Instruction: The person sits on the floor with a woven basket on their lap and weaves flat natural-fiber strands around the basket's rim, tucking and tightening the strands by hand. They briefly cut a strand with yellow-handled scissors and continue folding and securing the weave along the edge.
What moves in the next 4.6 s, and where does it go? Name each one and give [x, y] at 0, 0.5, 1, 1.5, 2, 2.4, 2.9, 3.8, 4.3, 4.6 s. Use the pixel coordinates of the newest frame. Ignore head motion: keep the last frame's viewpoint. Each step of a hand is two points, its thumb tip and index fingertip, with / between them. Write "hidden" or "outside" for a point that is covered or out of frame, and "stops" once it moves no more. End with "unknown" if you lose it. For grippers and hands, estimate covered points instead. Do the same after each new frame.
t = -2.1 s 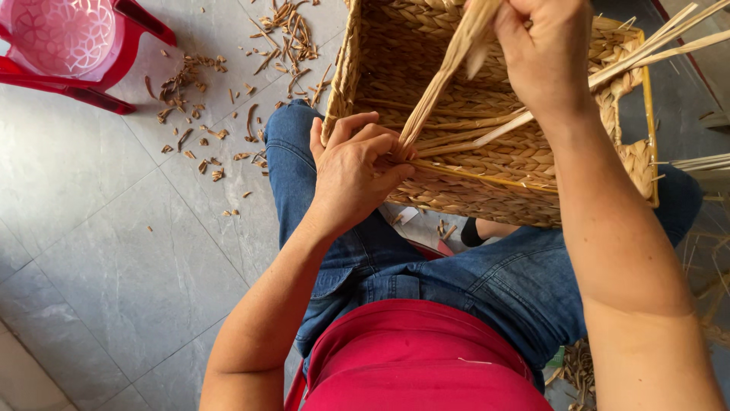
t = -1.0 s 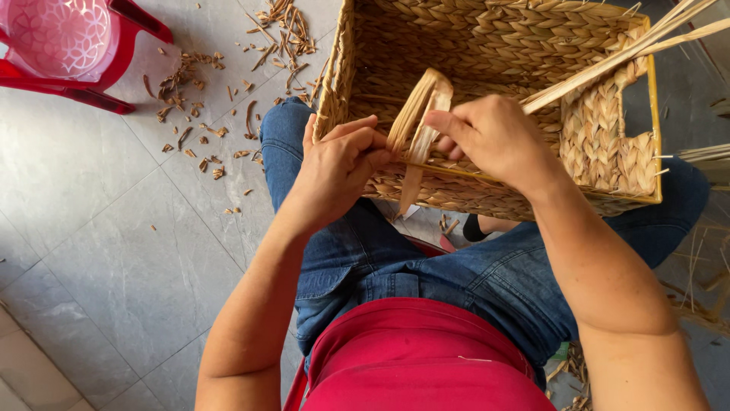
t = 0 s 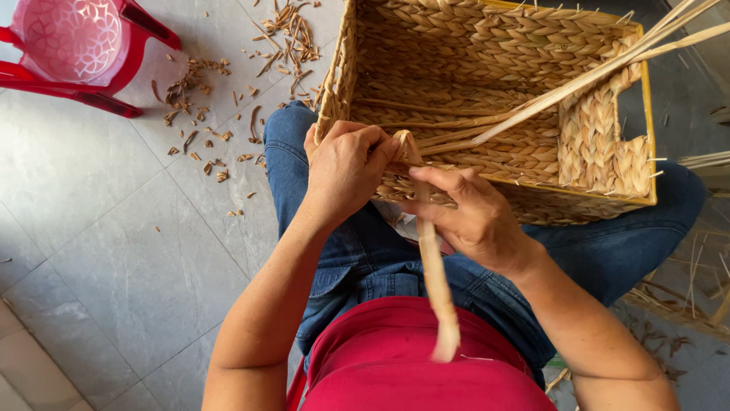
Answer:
flat natural-fiber strand: [430, 245] [456, 294] [471, 54] [466, 54] [446, 64] [446, 65] [434, 115] [422, 238] [508, 291] [528, 219]
left hand: [396, 142]/[387, 150] [392, 165]/[404, 157] [409, 169]/[404, 154] [409, 168]/[402, 160] [409, 166]/[396, 145] [404, 167]/[398, 150] [407, 156]/[404, 154] [412, 151]/[398, 154] [410, 176]/[424, 163] [414, 167]/[415, 155]
right hand: [432, 220]/[415, 204] [429, 274]/[421, 257] [482, 38]/[480, 35] [471, 35]/[459, 46] [450, 63]/[428, 79] [449, 65]/[432, 76] [439, 149]/[448, 127] [421, 222]/[403, 207] [462, 254]/[454, 243] [442, 173]/[426, 165]

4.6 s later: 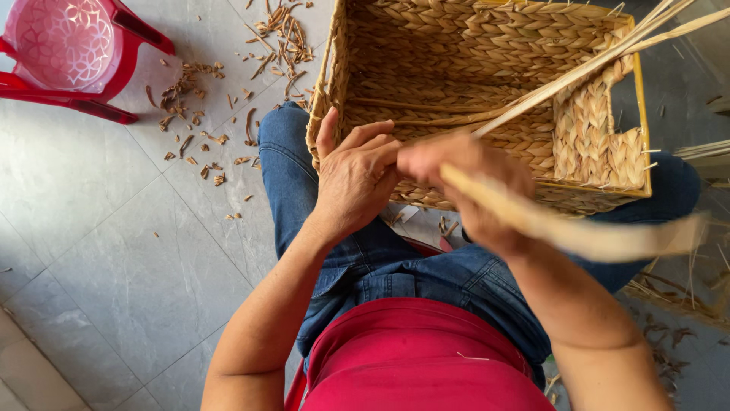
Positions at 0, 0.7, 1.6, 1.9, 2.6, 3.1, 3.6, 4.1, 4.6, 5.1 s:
flat natural-fiber strand: [519, 215] [472, 64] [443, 102] [445, 104] [441, 191] [450, 240] [449, 289] [467, 52] [458, 83] [454, 88]
left hand: [407, 166]/[407, 154] [426, 164]/[412, 159] [419, 172]/[405, 161] [410, 166]/[403, 160] [412, 149]/[402, 158] [413, 149]/[403, 156] [407, 170]/[423, 160] [419, 176]/[419, 156] [426, 168]/[418, 160] [426, 168]/[415, 155]
right hand: [433, 171]/[417, 163] [480, 45]/[467, 48] [444, 104]/[429, 113] [457, 135]/[470, 128] [492, 263]/[494, 260] [456, 223]/[444, 212] [432, 266]/[428, 251] [464, 60]/[459, 60] [464, 66]/[456, 59] [458, 78]/[443, 77]

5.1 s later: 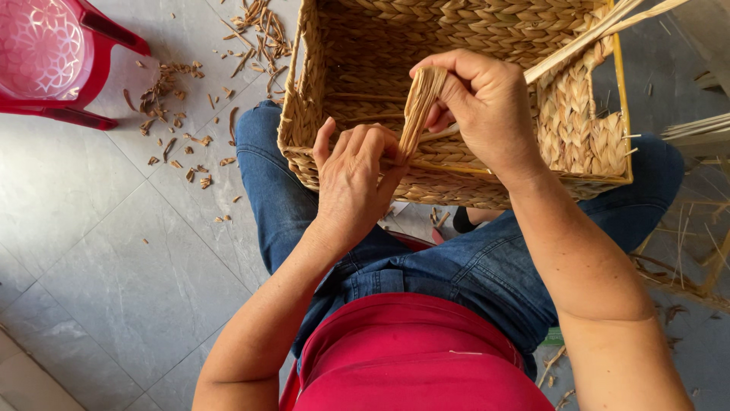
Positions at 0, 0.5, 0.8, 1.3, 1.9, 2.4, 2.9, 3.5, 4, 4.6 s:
flat natural-fiber strand: [427, 82] [416, 114] [419, 119] [426, 252] [471, 261] [477, 85] [453, 83] [445, 99] [438, 123] [429, 201]
left hand: [405, 164]/[392, 152] [394, 162]/[393, 151] [403, 153]/[396, 152] [406, 155]/[394, 157] [409, 194]/[422, 159] [414, 157]/[409, 153] [417, 168]/[415, 160] [420, 163]/[406, 164] [414, 169]/[410, 154] [419, 157]/[410, 157]
right hand: [429, 72]/[415, 72] [417, 118]/[412, 110] [419, 175]/[422, 157] [467, 248]/[455, 234] [444, 247]/[436, 239] [447, 109]/[465, 71] [469, 76]/[454, 68] [446, 96]/[432, 93] [438, 138]/[437, 116] [438, 255]/[432, 252]

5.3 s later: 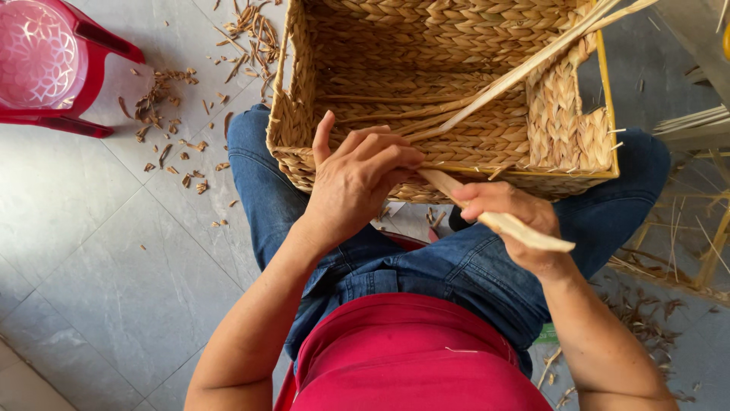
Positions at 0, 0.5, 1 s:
flat natural-fiber strand: [493, 217] [471, 90] [459, 95]
left hand: [407, 168]/[416, 157] [416, 163]/[415, 157] [438, 157]/[429, 156]
right hand: [479, 212]/[468, 208] [446, 111]/[471, 74] [474, 78]/[463, 60]

